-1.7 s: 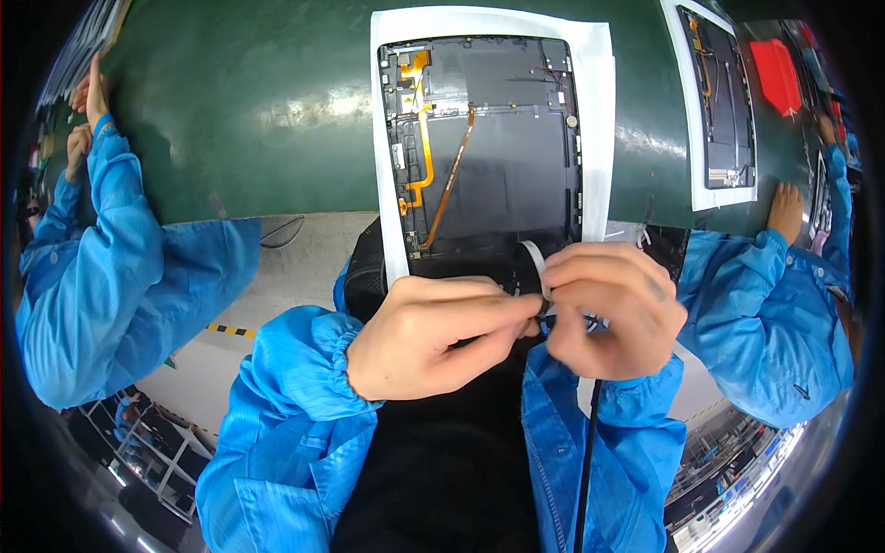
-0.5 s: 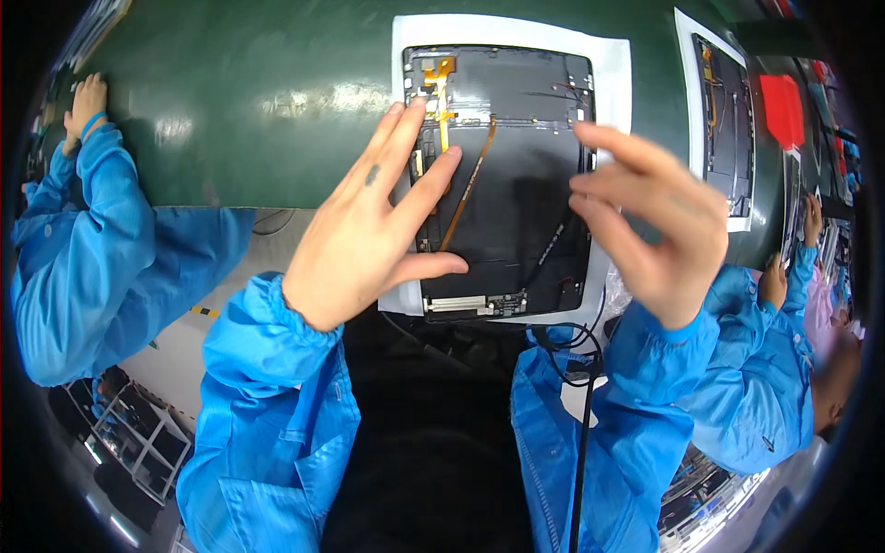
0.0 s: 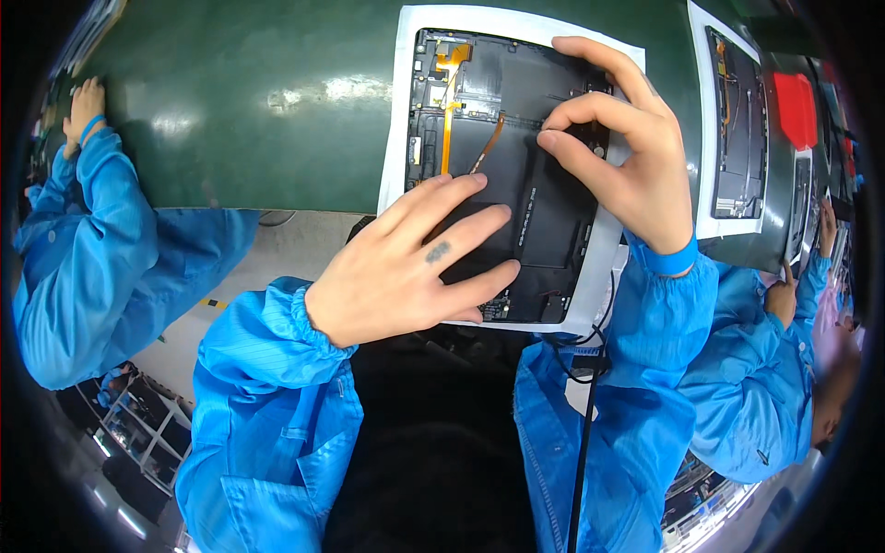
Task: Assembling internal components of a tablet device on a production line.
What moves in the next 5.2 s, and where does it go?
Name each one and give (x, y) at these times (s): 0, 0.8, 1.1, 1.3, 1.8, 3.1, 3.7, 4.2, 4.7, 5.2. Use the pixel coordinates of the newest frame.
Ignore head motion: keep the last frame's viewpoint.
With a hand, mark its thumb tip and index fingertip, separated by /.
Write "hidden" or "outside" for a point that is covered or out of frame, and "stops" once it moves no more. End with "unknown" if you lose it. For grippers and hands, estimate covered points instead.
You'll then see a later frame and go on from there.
black flex cable: (530, 210) (526, 211) (526, 210) (525, 210) (526, 209) (522, 211) (522, 209) (522, 209) (526, 208) (535, 229)
left hand: (467, 320)/(507, 272) (457, 327)/(509, 289) (462, 325)/(508, 287) (465, 321)/(506, 279) (479, 299)/(506, 246) (491, 223)/(523, 175) (497, 194)/(521, 133) (401, 222)/(392, 220) (380, 112)/(373, 112) (394, 108)/(387, 111)
right hand: (556, 143)/(564, 128) (549, 134)/(559, 115) (550, 136)/(558, 116) (552, 136)/(558, 117) (550, 131)/(554, 124) (545, 133)/(552, 119) (626, 92)/(622, 78) (655, 95)/(656, 80) (650, 95)/(649, 77) (643, 90)/(645, 73)

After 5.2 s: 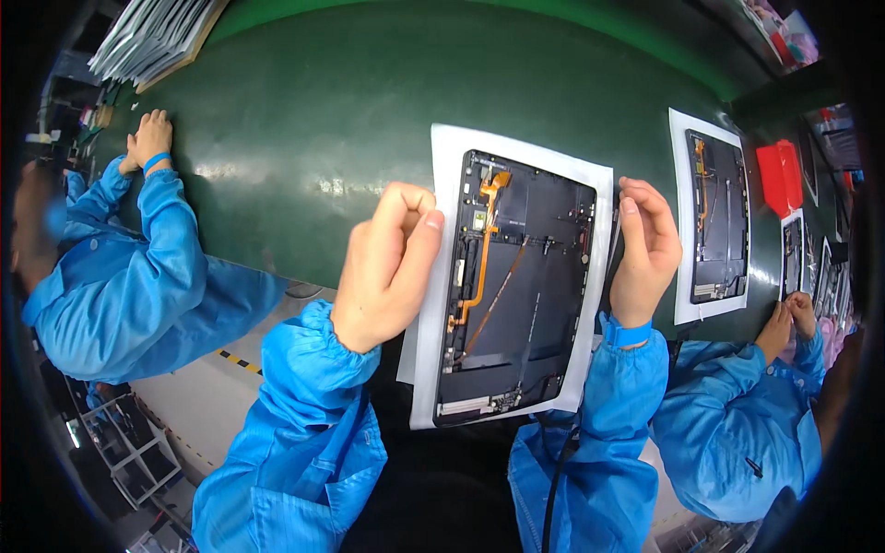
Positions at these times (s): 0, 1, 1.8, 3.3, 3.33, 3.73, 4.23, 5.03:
black tablet chassis: (517, 283) (323, 102) (460, 211) (271, 142) (274, 148) (187, 189) stops
black tablet chassis: (718, 217) (718, 217) (718, 217) (503, 256) (501, 260) (507, 250) (516, 254) (519, 271)
white foam sheet: (512, 281) (326, 110) (450, 213) (277, 149) (278, 153) (293, 158) stops
white foam sheet: (407, 362) (407, 362) (586, 212) hidden hidden hidden hidden hidden
white foam sheet: (712, 217) (712, 217) (712, 217) (490, 239) (489, 240) (495, 234) (504, 241) (507, 257)
black flex cable: (532, 318) (328, 105) (469, 217) (274, 145) (277, 147) (290, 164) (290, 164) hidden
black flex cable: hidden hidden hidden (513, 277) (512, 280) (514, 270) (534, 269) (544, 315)
thin copper flex cable: hidden hidden hidden (474, 244) (473, 247) (475, 237) (492, 253) (483, 307)
left hand: (435, 223)/(429, 224) (268, 93)/(275, 68) (374, 154)/(415, 162) (220, 133)/(237, 125) (221, 133)/(237, 123) (303, 249)/(302, 275) (444, 344)/(435, 367) (482, 351)/(511, 359)
right hand: (623, 202)/(624, 187) (558, 228)/(571, 210) (559, 216)/(514, 192) (562, 278)/(584, 234) (560, 284)/(582, 240) (555, 285)/(586, 237) (577, 250)/(581, 219) (540, 309)/(541, 301)

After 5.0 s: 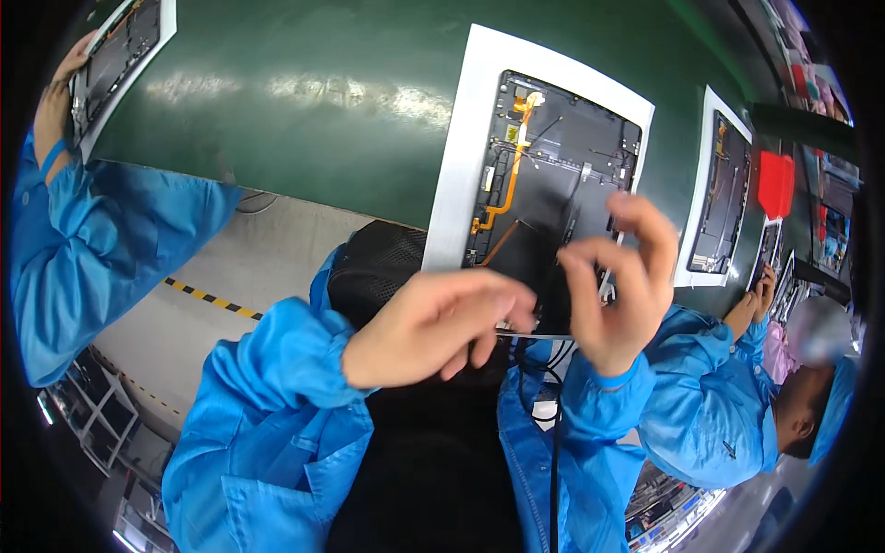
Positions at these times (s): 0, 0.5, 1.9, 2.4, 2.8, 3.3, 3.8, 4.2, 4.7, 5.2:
black flex cable: (570, 221) (570, 221) (570, 221) (570, 221) (570, 221) (570, 221) (570, 221) (570, 221) (570, 221) (570, 288)
thin copper flex cable: (503, 241) (513, 250) (529, 246) (553, 223) (539, 220) (529, 219) (531, 219) (527, 226) (516, 227) (512, 199)
left hand: (504, 295)/(527, 305) (501, 289)/(510, 282) (519, 307)/(511, 296) (482, 292)/(513, 248) (473, 299)/(514, 253) (461, 297)/(508, 241) (476, 286)/(525, 219) (491, 258)/(537, 201) (508, 223)/(557, 166) (528, 302)/(539, 276)
right hand: (569, 251)/(579, 244) (524, 287)/(533, 267) (537, 278)/(545, 254) (585, 200)/(593, 184) (571, 184)/(585, 173) (564, 181)/(575, 171) (565, 181)/(577, 171) (567, 176)/(576, 163) (597, 181)/(614, 156) (593, 290)/(614, 296)

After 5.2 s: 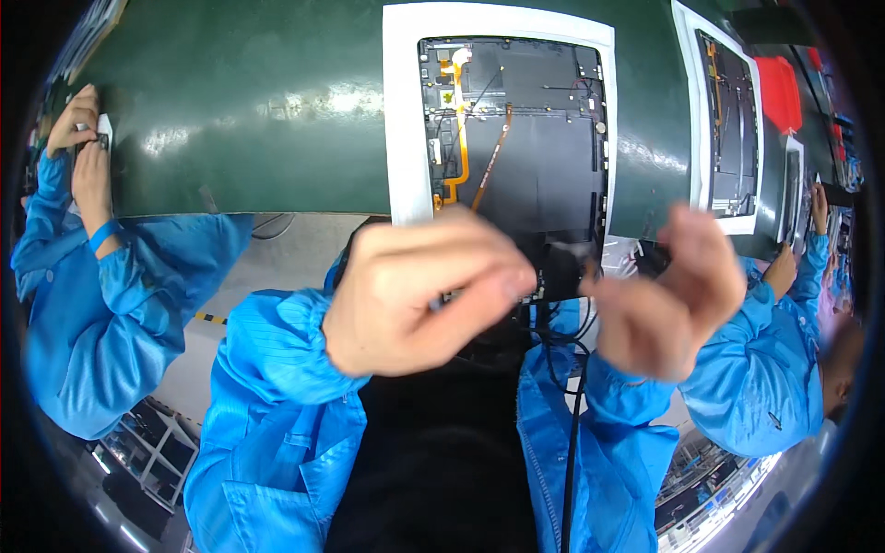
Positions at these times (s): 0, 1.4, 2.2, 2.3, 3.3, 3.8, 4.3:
black flex cable: (567, 270) (520, 283) (531, 340) (532, 340) (539, 237) (521, 208) (522, 205)
white adhesive backing strip: hidden (518, 275) (651, 272) (653, 291) hidden hidden hidden
left hand: (508, 291)/(518, 263) (493, 337)/(507, 323) (474, 399)/(502, 383) (475, 400)/(503, 383) (417, 235)/(420, 128) (460, 322)/(509, 272) (454, 324)/(509, 280)
right hand: (582, 268)/(597, 272) (528, 333)/(530, 314) (673, 261)/(675, 261) (678, 276)/(681, 276) (588, 180)/(583, 156) (544, 133)/(547, 116) (542, 123)/(550, 100)

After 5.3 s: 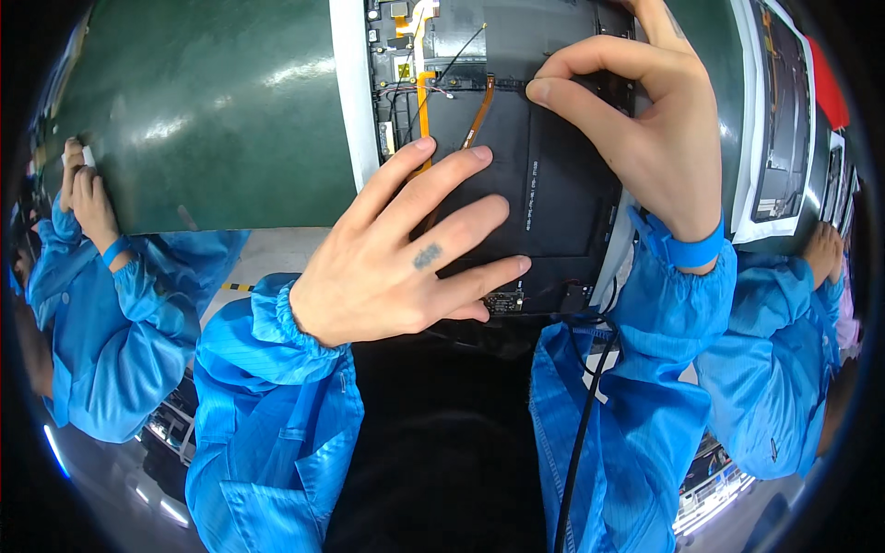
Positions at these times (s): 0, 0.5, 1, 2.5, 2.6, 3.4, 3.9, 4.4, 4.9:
black tablet chassis: (501, 149) (501, 149) (501, 149) (501, 149) (501, 149) (412, 91) (253, 29) stops
black tablet chassis: (781, 113) (781, 113) (781, 113) (781, 113) (781, 113) (781, 113) (783, 107) (780, 125) (785, 138)
white foam sheet: (488, 147) (488, 147) (488, 147) (488, 147) (488, 147) (417, 86) (266, 25) stops
white foam sheet: (774, 116) (774, 116) (774, 116) (774, 116) (774, 116) (774, 116) (776, 104) (771, 120) (775, 148)
black flex cable: (532, 191) (537, 182) (531, 190) (528, 186) (528, 186) (431, 118) (241, 39) stops
thin copper flex cable: (470, 138) (470, 138) (470, 138) (470, 138) (470, 138) (348, 76) (203, 45) stops
left hand: (464, 316)/(516, 269) (492, 291)/(517, 218) (490, 244)/(512, 158) (487, 141)/(516, 66) (439, 167)/(438, 99) (279, 162)/(297, 157) (171, 151)/(144, 133) (710, 166)/(716, 124) (780, 151)/(782, 87)
right hand: (549, 88)/(557, 64) (561, 85)/(572, 62) (549, 96)/(561, 67) (591, 30)/outside (604, 34)/outside (736, 251)/(757, 222) (741, 218)/(747, 205) (685, 241)/(694, 248) (604, 207)/(639, 174)

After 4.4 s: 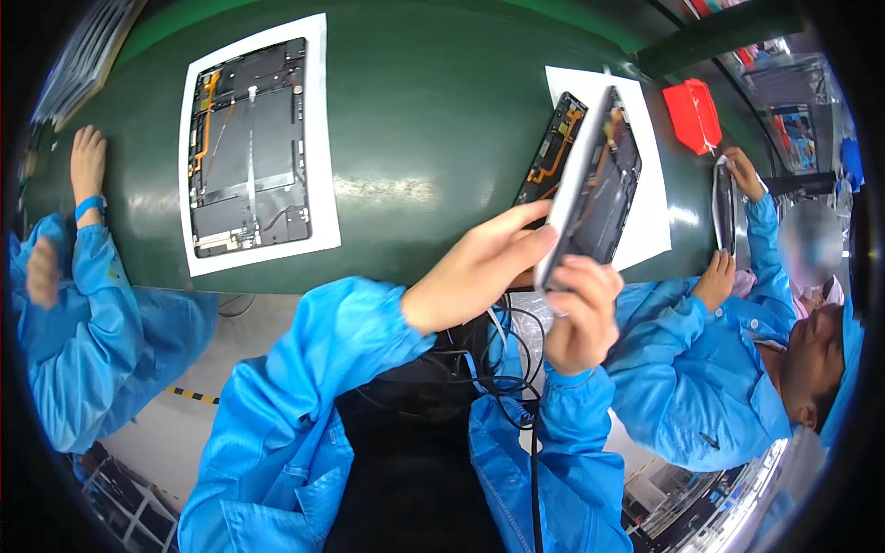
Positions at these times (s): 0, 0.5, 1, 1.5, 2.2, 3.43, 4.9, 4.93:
black tablet chassis: (597, 187) (616, 194) (625, 174) (451, 246) (456, 269) stops
white foam sheet: (588, 187) (606, 205) (616, 184) (447, 247) (439, 267) stops
thin copper flex cable: (595, 187) (607, 172) (609, 158) (423, 242) (414, 294) (403, 317) (425, 310) (427, 309)
left hand: (543, 234)/(557, 207) (601, 204)/(604, 159) (595, 190)/(600, 139) (397, 301)/(387, 236) (381, 367)/(383, 335) (415, 352)/(431, 343) (414, 347)/(406, 335) (412, 348)/(405, 335)
right hand: (550, 293)/(554, 293) (495, 294)/(516, 263) (588, 290)/(592, 264) (633, 304)/(619, 291) (440, 245)/(442, 230) (441, 342)/(430, 329) (449, 321)/(447, 312) (450, 319)/(448, 310)

